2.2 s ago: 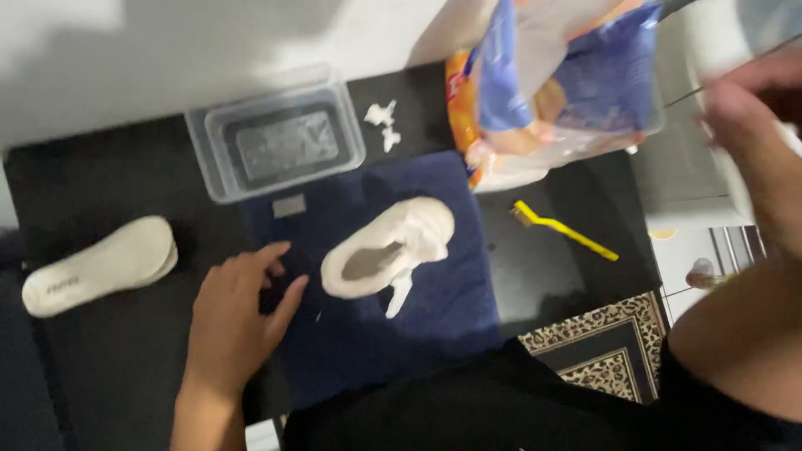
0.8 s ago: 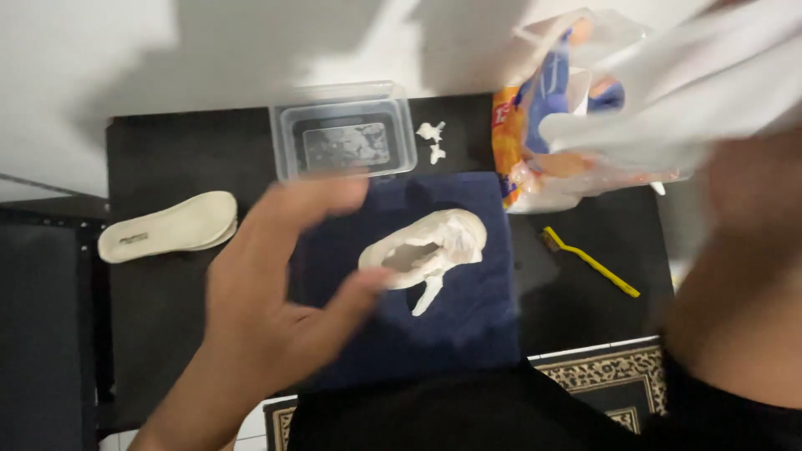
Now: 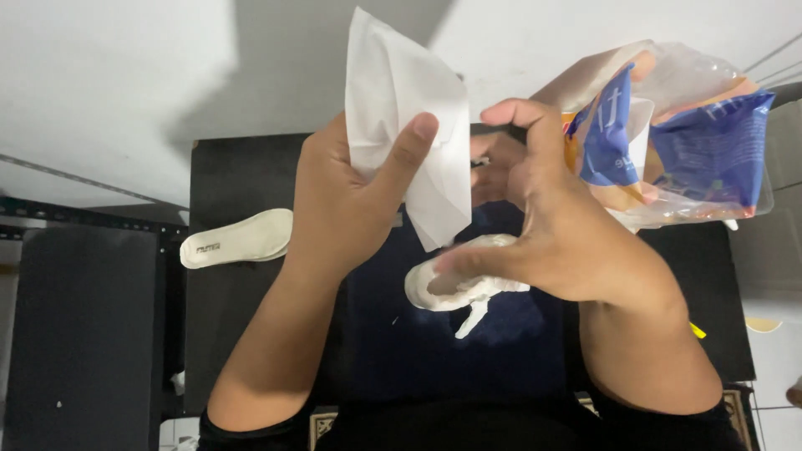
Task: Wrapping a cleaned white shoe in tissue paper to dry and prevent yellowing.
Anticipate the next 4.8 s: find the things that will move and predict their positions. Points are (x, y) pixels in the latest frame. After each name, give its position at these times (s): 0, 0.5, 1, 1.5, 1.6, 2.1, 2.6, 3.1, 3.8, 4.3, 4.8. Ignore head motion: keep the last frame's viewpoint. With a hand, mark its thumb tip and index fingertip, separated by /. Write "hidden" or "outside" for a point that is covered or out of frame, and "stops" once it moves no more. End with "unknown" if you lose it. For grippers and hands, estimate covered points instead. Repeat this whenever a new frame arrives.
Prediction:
white tissue sheet: (411, 125) (463, 132) (439, 127) (436, 117) (450, 124) (441, 141) (506, 253) (503, 342) (511, 341) (492, 320) (516, 278)
left hand: (429, 123)/(424, 155) (387, 110)/(389, 147) (373, 122)/(370, 81) (362, 103)/(331, 127) (371, 115)/(340, 140) (361, 100)/(343, 111) (454, 213)/(420, 210) (499, 323)/(501, 291) (476, 352)/(488, 319) (444, 306)/(474, 281) (463, 296)/(463, 272)
right hand: (442, 258)/(481, 128) (579, 72)/(573, 114) (533, 105)/(567, 48) (560, 83)/(574, 92) (575, 84)/(587, 94) (568, 101)/(561, 83) (572, 265)/(589, 253) (510, 366)/(510, 345) (522, 352)/(523, 369) (529, 332)/(542, 257) (515, 283)/(507, 263)

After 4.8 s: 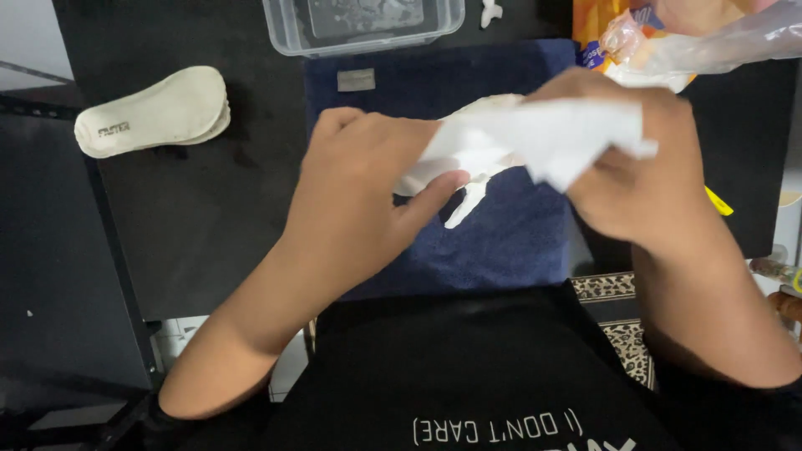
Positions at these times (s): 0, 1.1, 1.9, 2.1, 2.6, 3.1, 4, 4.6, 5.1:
white tissue sheet: (533, 140) (514, 153) (466, 176) (483, 186) (480, 211) (505, 183) (500, 182) (509, 192) (493, 207)
small white shoe: (464, 148) (469, 143) (449, 136) (463, 126) (469, 134) (475, 125) (480, 130) (474, 124) (482, 122)
left hand: (455, 174)/(456, 140) (443, 171)/(431, 150) (437, 179)/(432, 145) (449, 193)/(451, 142) (438, 209)/(461, 159) (452, 193)/(456, 145) (471, 199)/(468, 150) (434, 158)/(453, 148) (440, 183)/(450, 183)
right hand: (532, 147)/(519, 123) (529, 155)/(500, 115) (497, 144)/(465, 115) (511, 141)/(495, 152) (525, 181)/(490, 175) (539, 165)/(523, 140) (519, 181)/(519, 156) (564, 200)/(559, 171) (528, 229)/(530, 186)

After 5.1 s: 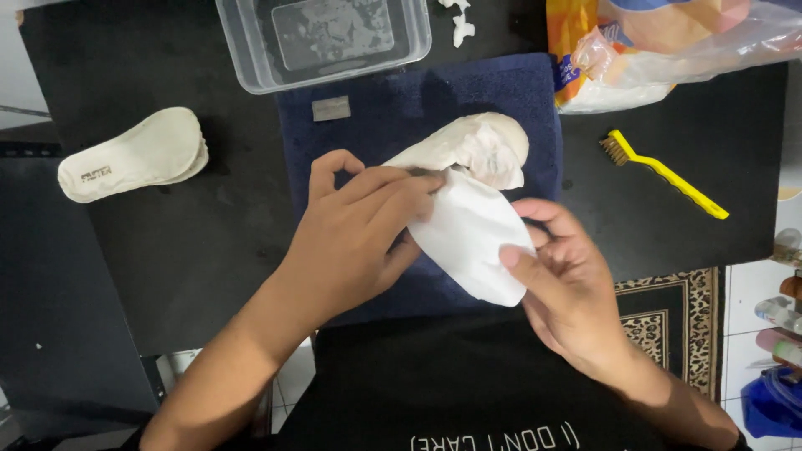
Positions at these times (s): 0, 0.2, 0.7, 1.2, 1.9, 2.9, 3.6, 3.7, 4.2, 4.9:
white tissue sheet: (470, 236) (458, 235) (457, 247) (461, 244) (467, 230) (463, 224) (461, 210) (458, 210) (459, 210) (468, 221)
left hand: (415, 214)/(422, 217) (411, 228)/(439, 199) (463, 212)/(450, 191) (454, 204)/(452, 188) (466, 216)/(450, 190) (456, 221)/(454, 187) (439, 223)/(462, 192) (420, 226)/(459, 190) (448, 226)/(453, 188) (471, 196)/(455, 186)
right hand: (507, 256)/(508, 210) (480, 266)/(469, 241) (465, 268)/(463, 246) (486, 253)/(472, 253) (479, 254)/(476, 247) (478, 242)/(478, 238) (517, 216)/(519, 196) (510, 207)/(519, 185) (453, 243)/(478, 218) (474, 212)/(470, 213)

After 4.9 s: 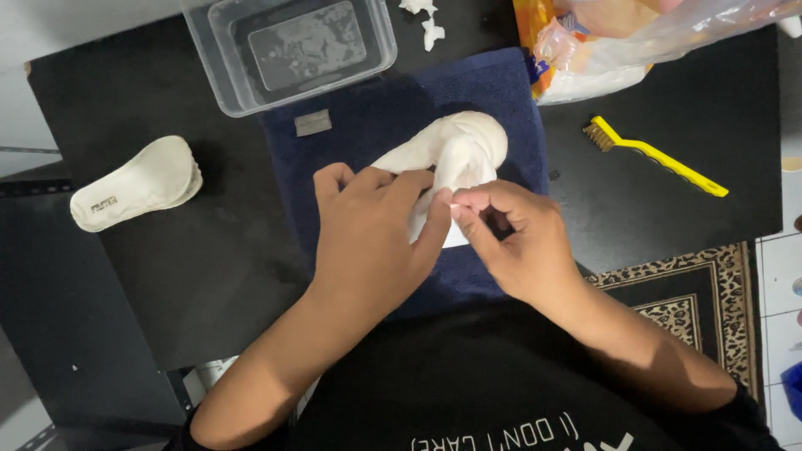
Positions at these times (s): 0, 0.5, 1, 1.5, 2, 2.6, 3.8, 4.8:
white tissue sheet: (449, 219) (455, 210) (456, 208) (454, 203) (427, 189) (416, 166) (411, 181) (410, 179)
small white shoe: (436, 155) (434, 154) (434, 153) (434, 154) (418, 146) (405, 134) (411, 141) (403, 137)
left hand: (446, 194)/(433, 186) (459, 214)/(432, 187) (451, 193)/(429, 184) (436, 183)/(420, 199) (410, 158)/(419, 163) (395, 173)/(388, 159) (410, 178)/(395, 160) (402, 152)/(384, 173)
right hand: (454, 210)/(452, 211) (459, 187)/(475, 188) (457, 190)/(477, 191) (464, 182)/(479, 179) (453, 161)/(475, 136) (437, 189)/(485, 130) (430, 135)/(437, 133) (435, 182)/(415, 136)

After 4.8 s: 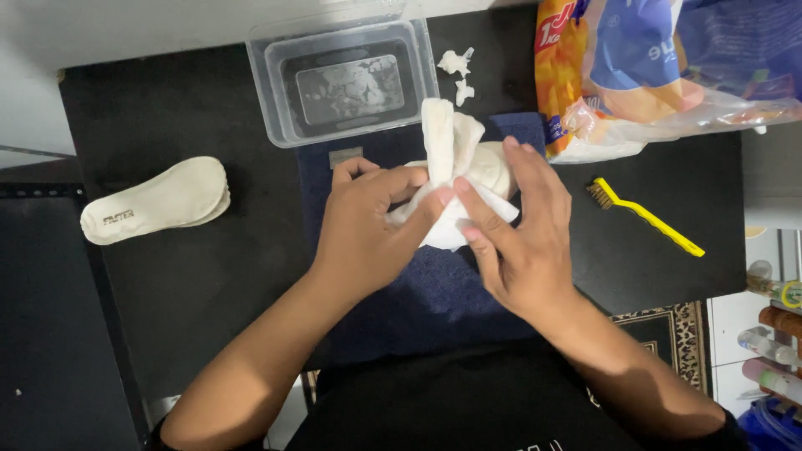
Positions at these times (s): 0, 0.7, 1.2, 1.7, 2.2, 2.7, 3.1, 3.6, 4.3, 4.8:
small white shoe: (449, 183) (451, 183) (453, 184) (454, 185) (447, 185) (447, 186) (447, 185) (449, 186) (453, 199) (450, 201)
left hand: (448, 196)/(424, 213) (447, 196)/(424, 215) (450, 197)/(427, 217) (451, 202)/(434, 213) (448, 202)/(433, 206) (441, 228)/(437, 186) (451, 239)/(423, 185) (445, 243)/(428, 205) (454, 269)/(442, 201) (446, 235)/(438, 252)
right hand: (474, 226)/(461, 184) (474, 185)/(504, 137) (461, 183)/(486, 133) (466, 184)/(481, 132) (460, 199)/(480, 138) (454, 207)/(481, 135) (453, 206)/(479, 137) (453, 207)/(488, 134) (456, 237)/(498, 138) (455, 249)/(497, 134)

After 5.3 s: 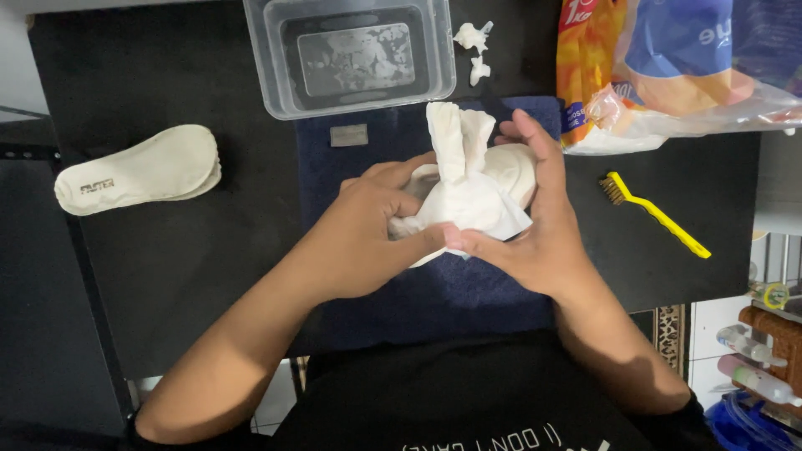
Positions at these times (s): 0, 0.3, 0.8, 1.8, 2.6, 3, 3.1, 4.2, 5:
white tissue sheet: (466, 213) (467, 212) (472, 213) (486, 217) (479, 218) (478, 219) (477, 216) (473, 220) (458, 220)
small white shoe: (461, 190) (460, 190) (462, 189) (468, 194) (465, 195) (460, 195) (460, 194) (458, 199) (440, 192)
left hand: (458, 233)/(425, 259) (451, 229)/(452, 217) (438, 197)/(426, 157) (460, 224)/(455, 174) (458, 243)/(448, 192) (460, 240)/(438, 216) (459, 240)/(438, 210) (442, 262)/(392, 157) (426, 249)/(395, 168)
right hand: (453, 241)/(517, 119) (452, 242)/(515, 121) (453, 244)/(520, 120) (455, 246)/(517, 126) (453, 247)/(522, 121) (456, 243)/(520, 123) (457, 253)/(521, 122) (503, 251)/(529, 137) (505, 209)/(518, 209)

